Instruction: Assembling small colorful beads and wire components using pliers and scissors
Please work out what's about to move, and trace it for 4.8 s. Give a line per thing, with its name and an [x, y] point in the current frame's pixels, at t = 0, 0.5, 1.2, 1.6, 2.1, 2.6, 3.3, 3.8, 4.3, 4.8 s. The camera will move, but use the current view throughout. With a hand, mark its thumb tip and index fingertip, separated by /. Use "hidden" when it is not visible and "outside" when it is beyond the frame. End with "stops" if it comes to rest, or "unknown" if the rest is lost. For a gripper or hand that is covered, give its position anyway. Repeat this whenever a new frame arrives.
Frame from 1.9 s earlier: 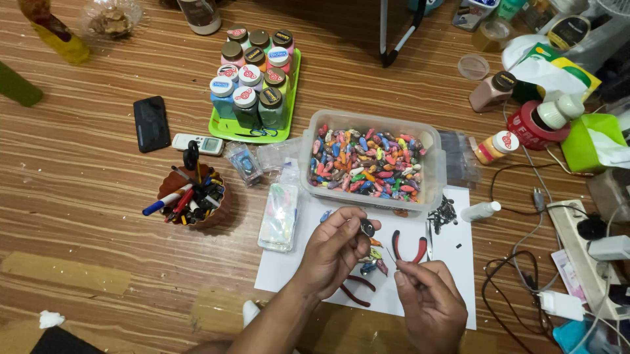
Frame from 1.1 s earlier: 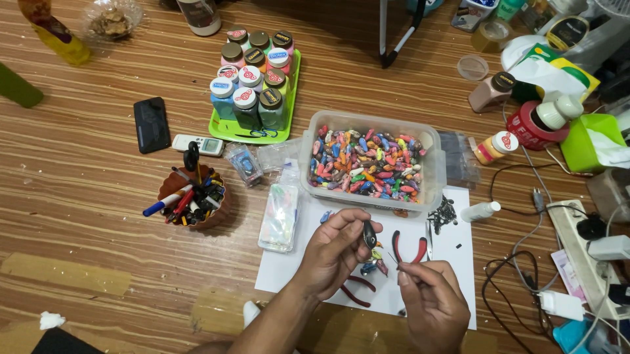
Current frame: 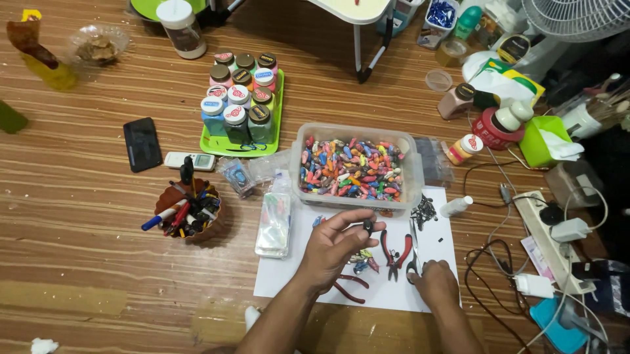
black lure body: [368, 226] [373, 239] [380, 240] [382, 242] [384, 243] [385, 245] [387, 250] [387, 250] [391, 246] [377, 234]
black scissors: [414, 255] [447, 265] [442, 239] [437, 237] [433, 240] [432, 245] [438, 241] [441, 239] [448, 228] [428, 247]
left hand: [363, 237]/[372, 213] [365, 238]/[375, 228] [375, 246]/[376, 234] [380, 248]/[378, 237] [380, 252]/[378, 239] [383, 257]/[379, 243] [386, 259]/[382, 248] [385, 261]/[382, 246] [389, 258]/[391, 238] [383, 246]/[380, 224]
right hand: [411, 277]/[424, 279] [449, 285]/[457, 291] [405, 312]/[427, 290] [410, 311]/[434, 292] [415, 312]/[439, 292] [420, 316]/[445, 298] [423, 313]/[446, 299] [430, 313]/[438, 305] [448, 284]/[471, 283] [427, 275]/[441, 279]

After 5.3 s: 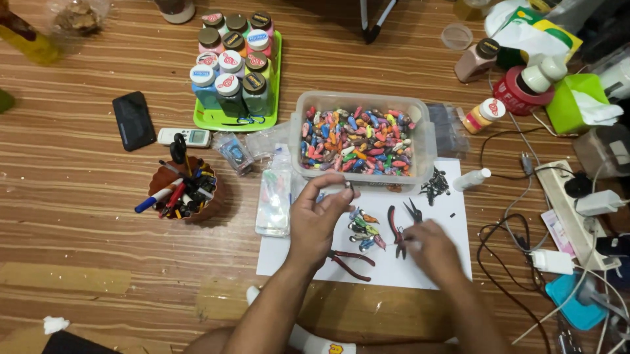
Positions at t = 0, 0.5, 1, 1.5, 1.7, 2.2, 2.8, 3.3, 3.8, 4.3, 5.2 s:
black lure body: [350, 189] [356, 197] [370, 210] [372, 213] [381, 223] [385, 228] [387, 232] [387, 229] [387, 234] [376, 229] hidden
wire hook with metal spinner: [405, 229] [402, 229] [399, 228] [386, 233] [388, 237] [390, 240] [391, 242] [389, 239] [387, 238] [379, 233] hidden
left hand: [349, 192]/[342, 178] [349, 201]/[353, 185] [358, 209]/[367, 194] [359, 211]/[370, 197] [372, 221]/[382, 209] [376, 226]/[386, 217] [378, 230]/[388, 222] [379, 229]/[389, 221] [391, 248]/[384, 225] [375, 222]/[364, 204] [379, 230]/[382, 222]
right hand: [409, 246]/[403, 236] [389, 240]/[385, 236] [402, 241]/[401, 229] [390, 248]/[392, 235] [391, 249]/[394, 235] [392, 252]/[394, 239] [394, 253]/[396, 241] [388, 250]/[389, 240] [385, 260]/[389, 241] [377, 255]/[380, 246] [432, 233]/[464, 220]

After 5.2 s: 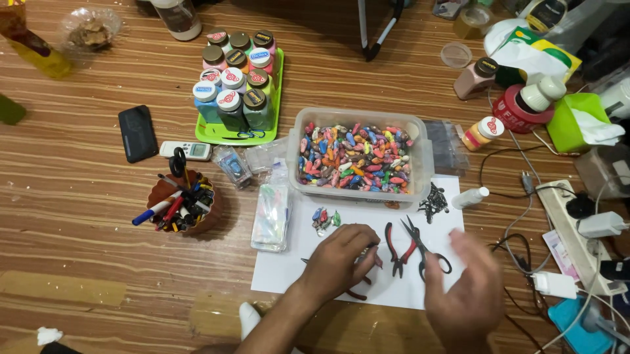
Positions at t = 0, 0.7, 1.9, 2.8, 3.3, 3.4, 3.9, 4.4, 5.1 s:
black lure body: hidden hidden [378, 257] [394, 251] [400, 252] [401, 253] [397, 256] [398, 255] [390, 253]
left hand: [373, 250]/[376, 241] [381, 263]/[384, 253] [386, 270]/[390, 255] [377, 258]/[387, 249] [382, 254]/[387, 253] [382, 257]/[387, 253] [381, 260]/[381, 253] [382, 262]/[384, 256] [395, 262]/[389, 246]
right hand: [427, 255]/[459, 245] [395, 265]/[393, 251] [411, 274]/[406, 252] [395, 264]/[391, 250] [400, 264]/[399, 244] [400, 265]/[397, 245] [415, 262]/[416, 257] [417, 263]/[413, 250] [405, 259]/[403, 246]

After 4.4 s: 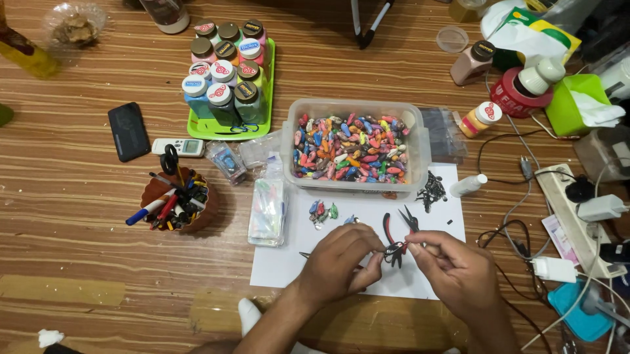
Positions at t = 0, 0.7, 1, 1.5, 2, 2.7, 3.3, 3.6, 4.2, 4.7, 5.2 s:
black lure body: [394, 248] [386, 245] [384, 247] [375, 244] [374, 233] [368, 242] [378, 252] [378, 249] [385, 245] [386, 243] [385, 250]
wire hook with metal spinner: [391, 250] [394, 243] [386, 247] [380, 243] [380, 234] [378, 243] [376, 253] [377, 247] [387, 244] [388, 245] [386, 253]
left hand: [378, 255]/[380, 249] [391, 255]/[384, 238] [388, 254]/[375, 239] [379, 246]/[373, 241] [378, 242]/[365, 230] [370, 241]/[365, 230] [374, 245]/[376, 243] [375, 239]/[373, 241] [379, 254]/[387, 238] [375, 251]/[385, 221] [373, 247]/[384, 236]
right hand: [413, 255]/[409, 242] [401, 251]/[399, 238] [395, 247]/[388, 239] [490, 223]/[492, 215] [393, 241]/[391, 234] [379, 251]/[381, 250] [388, 262]/[385, 251] [386, 262]/[386, 247] [395, 260]/[397, 244] [393, 266]/[400, 249] [387, 274]/[400, 257]

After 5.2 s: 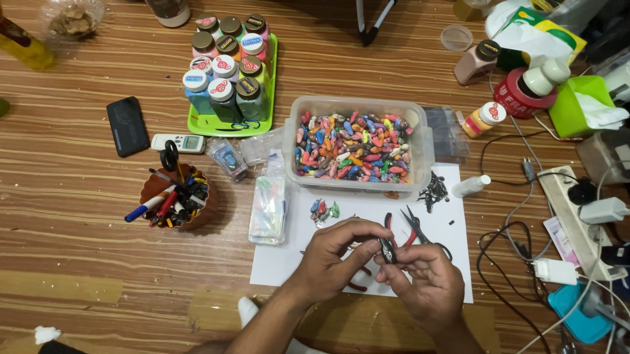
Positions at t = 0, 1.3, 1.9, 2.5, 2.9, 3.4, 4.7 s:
black lure body: [388, 251] [388, 249] [377, 234] [377, 234] [377, 236] [375, 239] [374, 245]
wire hook with metal spinner: [389, 254] [386, 246] [379, 238] [377, 238] [378, 239] [375, 243] [373, 249]
dark red-handled pliers: [352, 278] [352, 278] [352, 278] [352, 278] [352, 278] [338, 286] [385, 266]
left hand: [376, 249]/[387, 237] [378, 253]/[379, 238] [367, 237]/[370, 218] [361, 229]/[377, 220] [375, 261]/[380, 220] [377, 264]/[382, 228] [376, 265]/[384, 232]
right hand: [388, 275]/[403, 258] [381, 268]/[389, 242] [377, 263]/[388, 236] [382, 256]/[392, 237] [358, 274]/[367, 256] [347, 290]/[353, 282] [385, 272]/[379, 262]

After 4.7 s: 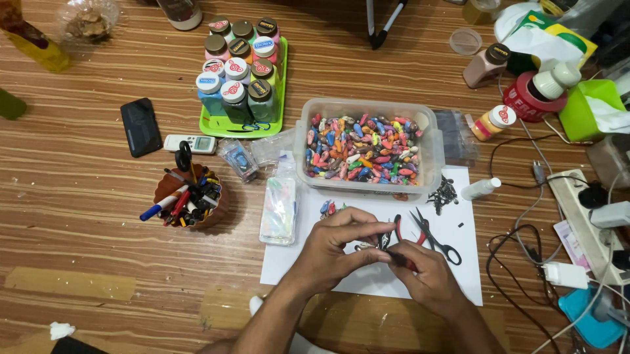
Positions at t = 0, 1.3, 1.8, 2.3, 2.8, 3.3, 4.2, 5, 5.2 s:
black lure body: [384, 241] [368, 239] [373, 233] [382, 240] [389, 246] [390, 252] [391, 243] [385, 239] [387, 239]
wire hook with metal spinner: [383, 245] [371, 243] [376, 238] [387, 242] [393, 247] [390, 256] [394, 246] [386, 243] [389, 243]
dark red-handled pliers: [398, 260] [393, 256] [345, 269] [361, 274] stops
left hand: [386, 261]/[394, 228] [368, 246]/[379, 234] [365, 235]/[372, 217] [378, 247]/[383, 235] [383, 252]/[390, 241] [382, 246]/[393, 236] [380, 247]/[383, 234] [373, 239]/[377, 227] [375, 240]/[380, 229]
right hand: [394, 270]/[387, 260] [394, 263]/[392, 253] [347, 280]/[354, 266] [392, 261]/[394, 239] [396, 266]/[400, 245] [387, 277]/[401, 263] [385, 269]/[402, 238] [386, 265]/[393, 247] [380, 265]/[398, 231]

